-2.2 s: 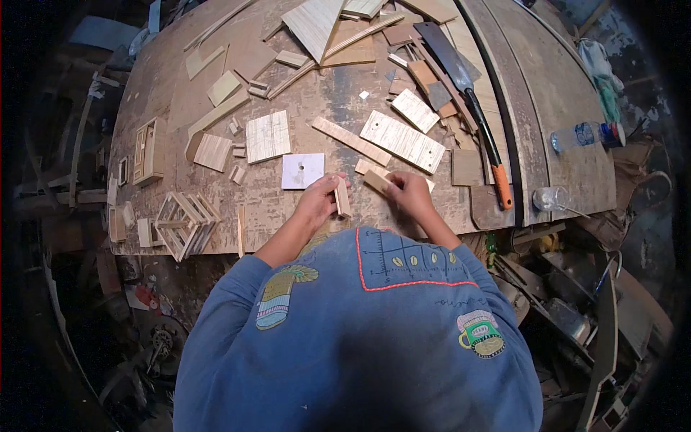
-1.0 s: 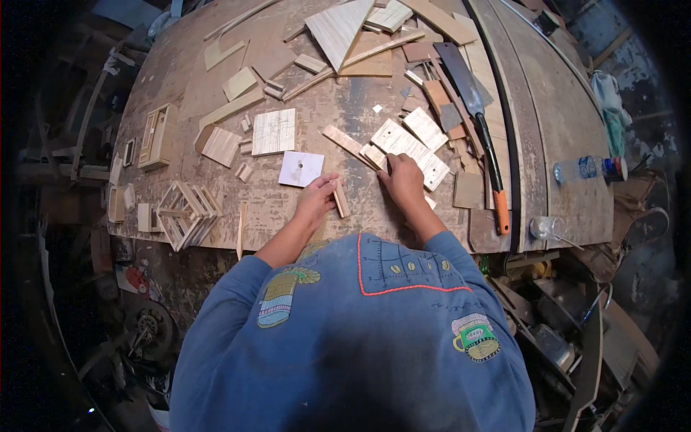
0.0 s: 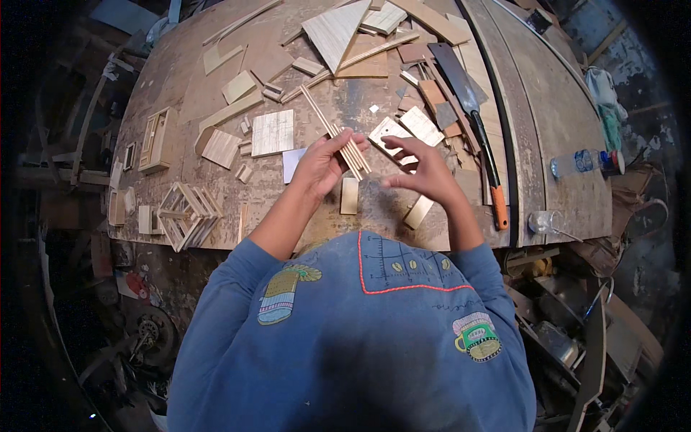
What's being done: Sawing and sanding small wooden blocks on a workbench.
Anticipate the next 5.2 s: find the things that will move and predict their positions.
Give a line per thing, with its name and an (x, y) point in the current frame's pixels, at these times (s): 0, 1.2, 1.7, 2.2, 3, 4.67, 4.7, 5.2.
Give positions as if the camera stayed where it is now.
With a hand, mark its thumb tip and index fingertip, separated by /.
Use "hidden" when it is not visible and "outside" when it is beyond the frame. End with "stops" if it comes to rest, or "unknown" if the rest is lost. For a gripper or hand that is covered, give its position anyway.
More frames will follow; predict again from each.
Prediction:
long thin wooden strip: (331, 132) (361, 145) (292, 156) (333, 158) (331, 150) (338, 229) (339, 228) (353, 220)
small pale wooden block: (418, 212) (418, 212) (404, 206) hidden hidden (369, 161) stops
short tan wooden slat: (357, 156) hidden hidden (327, 203) (344, 187) (329, 229) (331, 228) (334, 220)
short tan wooden slat: (351, 159) hidden hidden hidden (340, 188) hidden hidden hidden
left hand: (345, 131)/(353, 135) (373, 184)/(382, 165) (294, 188)/(311, 157) (324, 224)/(348, 183) (321, 149)/(354, 161) (328, 227)/(332, 221) (330, 226)/(333, 220) (318, 223)/(318, 216)
right hand: (381, 185)/(383, 143) (360, 219)/(368, 153) (410, 207)/(403, 198) (363, 180)/(356, 168) (350, 213)/(336, 155) (350, 240)/(339, 213) (350, 237)/(340, 214) (350, 226)/(346, 212)

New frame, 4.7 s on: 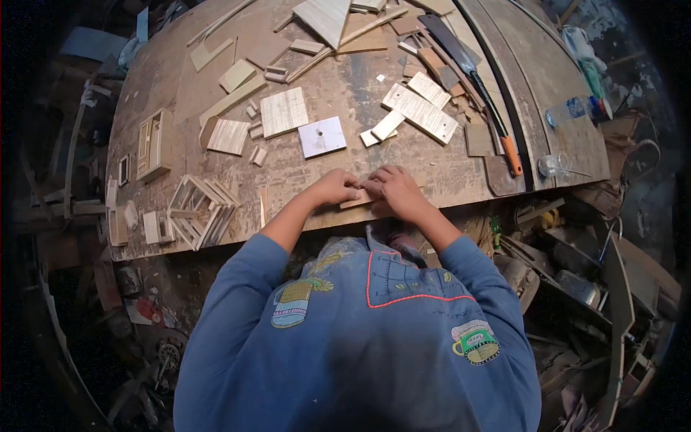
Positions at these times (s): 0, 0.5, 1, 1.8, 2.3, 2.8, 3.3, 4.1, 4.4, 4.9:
long thin wooden strip: (365, 197) (378, 188) (377, 185) (376, 188) (377, 188) (376, 189) (378, 187) (375, 189) (377, 189) (382, 188)
pale wooden board with two holes: (420, 113) (420, 113) (420, 113) (420, 113) (420, 113) (420, 113) (420, 113) (420, 113) (413, 108) (449, 74)
left hand: (354, 198)/(355, 192) (342, 196)/(339, 190) (342, 193)/(333, 191) (337, 195)/(331, 196) (338, 197)/(330, 196) (358, 198)/(353, 177) (357, 199)/(359, 182) (352, 199)/(356, 182) (358, 200)/(359, 183) (359, 200)/(361, 184)
right hand: (379, 204)/(367, 180) (375, 194)/(369, 181) (385, 190)/(378, 175) (376, 190)/(374, 182) (374, 197)/(367, 181) (374, 196)/(367, 180) (450, 156)/(451, 138) (457, 130)/(456, 124) (424, 136)/(426, 110) (452, 98)/(457, 81)

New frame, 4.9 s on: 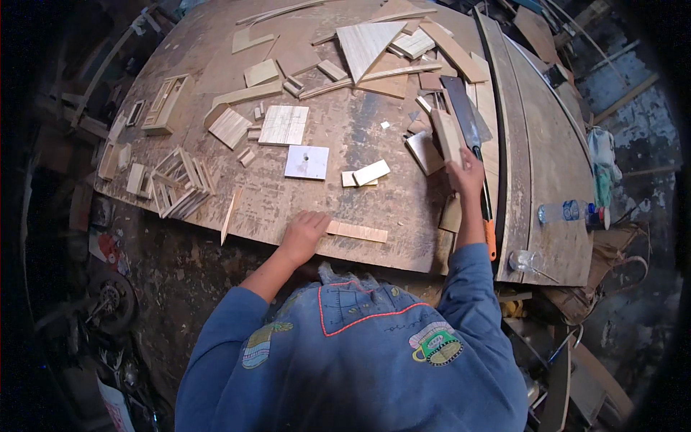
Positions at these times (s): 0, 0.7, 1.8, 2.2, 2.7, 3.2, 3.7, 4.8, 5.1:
short tan wooden slat: hidden hidden hidden hidden hidden hidden hidden (377, 201) (358, 224)
dark pen with blue end: hidden hidden (409, 139) (371, 184) (344, 225) (344, 225) hidden (393, 205) (378, 222)
left hand: (318, 233)/(325, 219) (320, 234)/(326, 220) (316, 233)/(325, 218) (315, 233)/(325, 218) (317, 232)/(325, 218) (317, 231)/(326, 218) (319, 231)/(327, 217) (311, 237)/(309, 212) (325, 235)/(323, 212)
right hand: (442, 163)/(454, 147) (401, 131)/(404, 133) (414, 139)/(413, 140) (382, 160)/(376, 155) (354, 229)/(356, 230) (353, 229)/(355, 231) (344, 253)/(347, 248) (383, 216)/(388, 198) (372, 233)/(374, 216)

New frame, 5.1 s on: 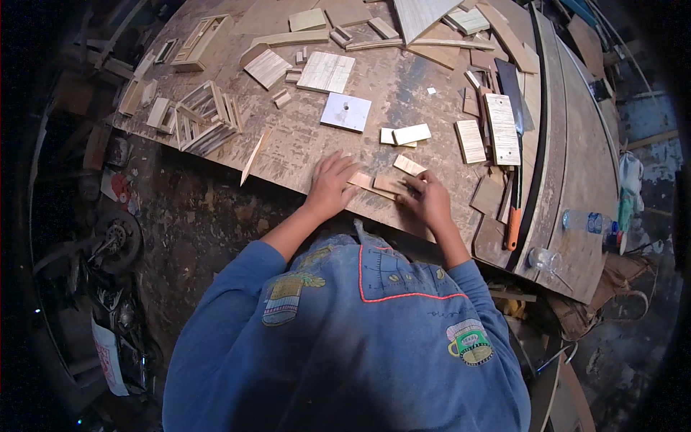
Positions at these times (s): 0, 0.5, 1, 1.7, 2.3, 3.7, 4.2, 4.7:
dark pen with blue end: (411, 188) (407, 194) (408, 195) (414, 194) (429, 206) (428, 210) (422, 216) (421, 206)
left hand: (355, 190)/(357, 165) (359, 192)/(361, 173) (360, 191)/(361, 173) (383, 197)/(386, 188) (380, 194)/(383, 186) stops
right hand: (403, 198)/(409, 180) (395, 205)/(400, 187) (396, 204)/(402, 187) (405, 200)/(410, 185) (426, 208)/(421, 199) (422, 200)/(411, 208) (416, 201)/(406, 207) (417, 196)/(407, 203)

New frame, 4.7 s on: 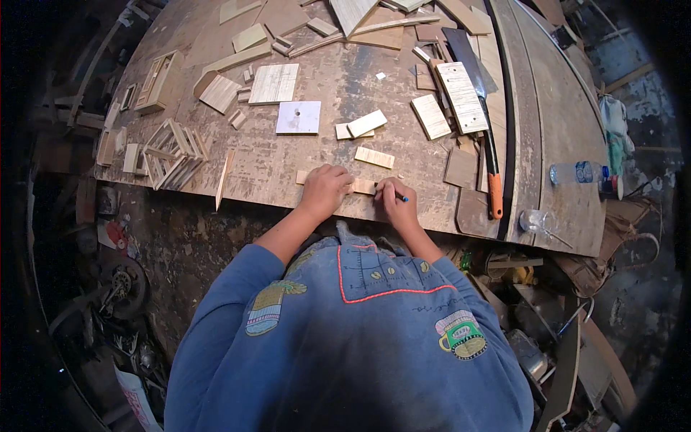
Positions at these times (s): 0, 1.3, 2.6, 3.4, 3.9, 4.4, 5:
short tan wooden slat: (362, 186) (317, 179) (321, 180) (321, 180) (295, 153) (351, 123) (350, 122)
dark pen with blue end: (393, 193) (401, 191) (357, 184) (353, 196) (412, 174) (400, 199) (372, 122)
left hand: (348, 191)/(350, 182) (305, 189)/(307, 171) (308, 188)/(312, 172) (308, 188)/(312, 174) (293, 166)/(289, 151) (340, 126)/(334, 109) (259, 207)/(254, 197)
right hand: (387, 184)/(378, 193) (396, 184)/(387, 182) (348, 185)/(349, 182) (343, 195)/(346, 193) (399, 169)/(398, 183) (387, 194)/(395, 203) (373, 132)/(375, 115)

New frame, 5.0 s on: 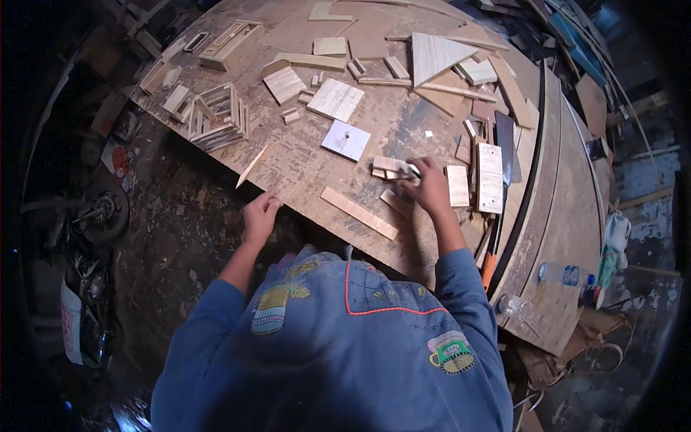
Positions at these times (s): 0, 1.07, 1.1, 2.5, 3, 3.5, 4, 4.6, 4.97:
small pale wooden block: (383, 174) (383, 174) (383, 174) (383, 174) (383, 174) (405, 154) (447, 137) stops
small pale wooden block: (391, 165) (408, 175) (408, 175) (433, 169) (446, 167) stops
short tan wooden slat: (389, 163) hidden hidden hidden (364, 181) (353, 179) (378, 167) (390, 165) (390, 165)
short tan wooden slat: (395, 203) (395, 203) (395, 203) (395, 203) (395, 203) (395, 203) (394, 165) (413, 162) (413, 162)
dark pen with blue end: (412, 173) (427, 180) (429, 182) (439, 177) (441, 191) stops
left hand: (276, 201)/(275, 191) (275, 173)/(281, 167) (277, 173)/(283, 167) (335, 216)/(351, 198) (336, 212)/(346, 198) (334, 212)/(347, 198) (329, 200)/(337, 177) (333, 199)/(335, 194) (300, 200)/(294, 198)
right hand: (405, 180)/(413, 166) (408, 183)/(427, 176) (413, 184)/(431, 180) (414, 183)/(436, 173) (368, 192)/(379, 183) (405, 169)/(414, 159) (392, 174)/(399, 161) (430, 229)/(434, 226) (471, 275)/(496, 272)

